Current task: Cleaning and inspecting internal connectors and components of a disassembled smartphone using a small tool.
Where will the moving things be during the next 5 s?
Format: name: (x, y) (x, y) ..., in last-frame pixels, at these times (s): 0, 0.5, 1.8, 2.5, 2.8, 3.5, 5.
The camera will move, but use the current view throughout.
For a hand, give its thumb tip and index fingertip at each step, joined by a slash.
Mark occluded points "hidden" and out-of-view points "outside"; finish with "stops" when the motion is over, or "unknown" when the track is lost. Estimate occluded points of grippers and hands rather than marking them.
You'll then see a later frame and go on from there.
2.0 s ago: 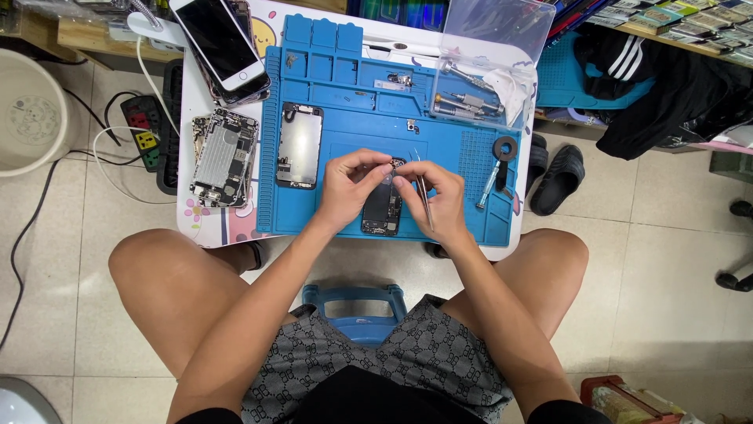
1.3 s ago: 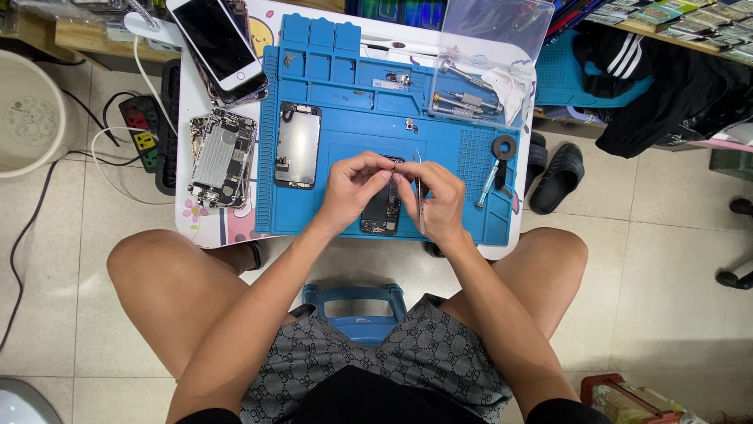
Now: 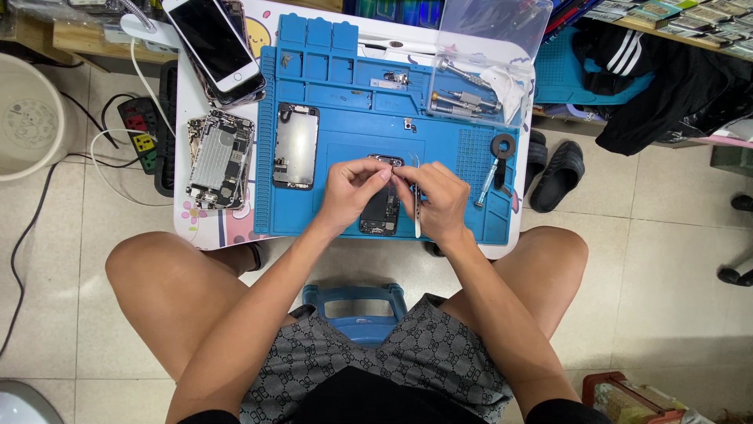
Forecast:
curved metal tweezers: (416, 200) (414, 200) (421, 200) (422, 208) (423, 203) (454, 191) (449, 169)
tiny phone flex cable component: (392, 171) (391, 169) (395, 178) stops
left hand: (392, 173)/(396, 169) (391, 170)/(396, 167) (389, 176)/(395, 178) (395, 183)/(398, 186) (396, 180)/(400, 181) (392, 182)/(393, 186) (394, 183)/(394, 185)
right hand: (395, 174)/(392, 174) (395, 173)/(393, 175) (397, 178)/(394, 180) (399, 183)/(401, 187) (403, 177)/(402, 184) (443, 177)/(439, 162) (423, 175)/(424, 168)

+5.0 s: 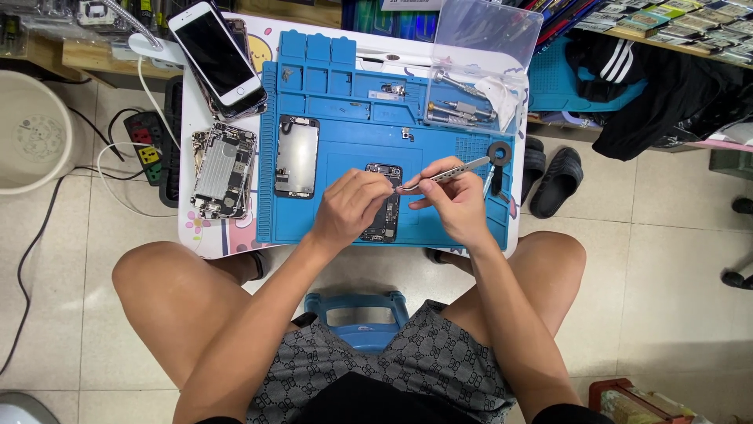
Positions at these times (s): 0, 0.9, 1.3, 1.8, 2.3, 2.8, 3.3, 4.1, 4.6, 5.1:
curved metal tweezers: (445, 175) (443, 182) (441, 183) (439, 180) (438, 183) (449, 184) (448, 173) (456, 173) (439, 173) (415, 186)
left hand: (391, 190)/(392, 192) (392, 193)/(394, 196) (393, 195)/(393, 198) (391, 193)/(391, 197) (389, 191)/(389, 195) (388, 194)/(388, 197) (386, 182)/(385, 186) (377, 172)/(378, 162) (365, 166)/(366, 159) (363, 180)/(362, 171)
right hand: (420, 182)/(421, 176) (416, 189)/(419, 186) (414, 192)/(416, 188) (414, 189)/(415, 186) (412, 190)/(414, 187) (420, 189)/(422, 185) (416, 177)/(420, 172) (450, 172)/(453, 168) (444, 181)/(445, 177) (405, 191)/(405, 195)

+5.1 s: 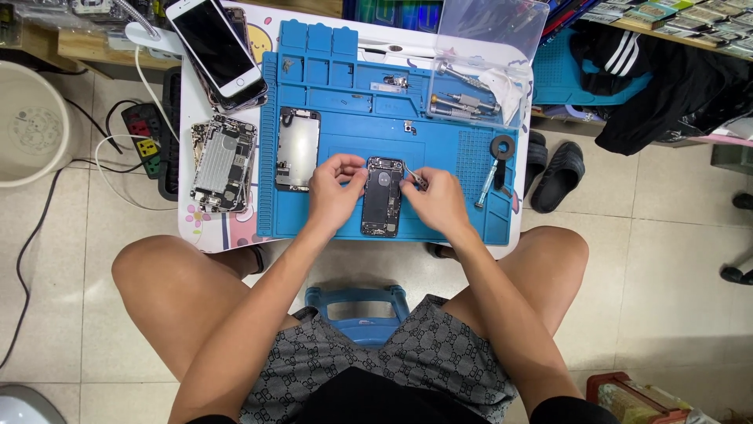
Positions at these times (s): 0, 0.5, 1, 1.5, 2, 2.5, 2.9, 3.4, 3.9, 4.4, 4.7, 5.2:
curved metal tweezers: (418, 180) (443, 169) (456, 167) (381, 187) (384, 177) stops
open black phone chassis: (382, 198) (415, 188) (432, 183) stops
tiny phone flex cable component: hidden hidden hidden (361, 173) (372, 167) stops
left hand: (364, 174)/(364, 164) (380, 171)/(381, 165) (372, 166)/(375, 156) (359, 163)/(361, 155) (367, 164)/(372, 158) stops
right hand: (407, 185)/(407, 189) (428, 171)/(434, 183) (448, 167)/(457, 171) (376, 182)/(362, 179) (381, 176)/(372, 164) stops

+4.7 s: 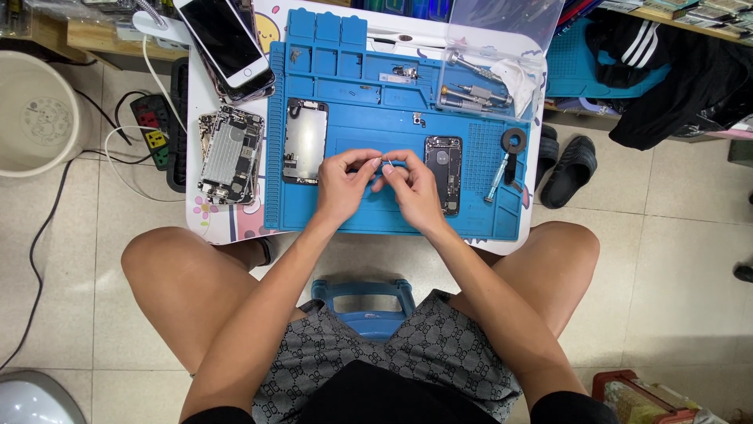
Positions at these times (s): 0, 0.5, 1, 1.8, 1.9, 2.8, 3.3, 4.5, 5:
curved metal tweezers: (392, 168) (391, 168) (391, 167) (392, 167) (392, 167) (393, 168) (393, 168) (417, 172) (432, 185)
tiny phone flex cable component: (382, 160) (381, 159) (382, 159) (381, 158) (382, 158) (382, 160) (382, 160) (392, 163) (401, 174)
left hand: (376, 160)/(381, 153) (376, 160)/(381, 151) (376, 161)/(381, 152) (376, 161)/(371, 156) (376, 160)/(370, 157) (376, 159)/(361, 177) (375, 159)/(359, 178) (391, 164)/(380, 169) (398, 173)/(398, 178)
right hand: (387, 168)/(380, 158) (387, 169)/(379, 158) (386, 168)/(380, 158) (387, 168)/(380, 158) (386, 169)/(379, 158) (388, 169)/(381, 159) (387, 170)/(381, 159) (399, 169)/(397, 157) (407, 174)/(405, 175)

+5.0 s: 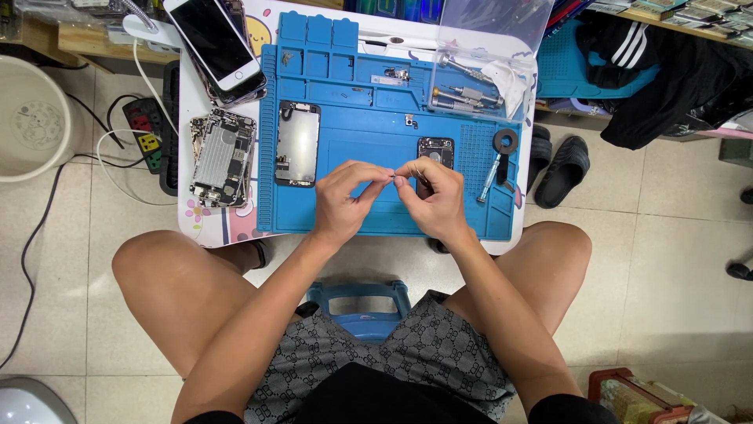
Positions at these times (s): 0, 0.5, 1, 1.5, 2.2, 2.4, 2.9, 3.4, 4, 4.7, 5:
curved metal tweezers: (424, 186) (416, 200) (414, 202) (408, 186) (425, 182) (423, 183) (431, 164) (427, 168) (420, 173) (418, 167) (419, 173)
tiny phone flex cable component: (393, 175) (399, 187) (399, 189) (398, 182) (390, 171) (390, 172) (400, 158) (393, 166) (388, 172) (391, 165) (389, 165)
left hand: (390, 175)/(389, 180) (393, 185)/(400, 190) (393, 188)/(398, 191) (396, 181)/(404, 189) (389, 174)/(392, 173) (386, 174)/(390, 172) (392, 175)/(394, 159) (389, 173)/(393, 160) (381, 174)/(388, 163) stops
right hand: (399, 176)/(397, 177) (404, 188)/(404, 189) (408, 187)/(403, 192) (413, 173)/(407, 184) (396, 175)/(390, 170) (393, 176)/(389, 171) (403, 158)/(402, 159) (397, 166)/(396, 166) (392, 172)/(391, 171) (394, 162)/(392, 167) (393, 170)/(392, 160)

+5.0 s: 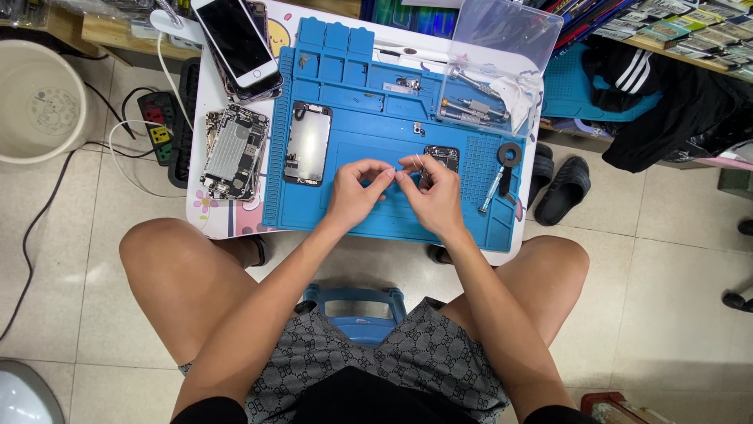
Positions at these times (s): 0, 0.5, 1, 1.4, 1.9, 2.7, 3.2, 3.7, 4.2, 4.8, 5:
curved metal tweezers: (425, 180) (413, 191) (412, 180) (434, 146) (438, 182) (431, 182) (408, 181) (420, 171) (450, 132) stops
tiny phone flex cable component: (395, 171) (392, 173) (395, 167) (385, 166) (373, 164) (375, 169) (378, 168) (382, 158) (409, 125) stops
left hand: (393, 174)/(396, 170) (391, 172)/(394, 172) (392, 167)/(396, 169) (385, 168)/(388, 166) (369, 171)/(371, 161) (373, 178)/(372, 173) (371, 179)/(372, 175) (371, 179)/(374, 170) stops
right hand: (400, 175)/(399, 165) (400, 174)/(393, 173) (400, 165)/(400, 169) (420, 139)/(422, 139) (430, 180)/(423, 169) (415, 177)/(413, 172) (400, 177)/(394, 169) (411, 167)/(404, 159) (442, 127)/(434, 124) stops

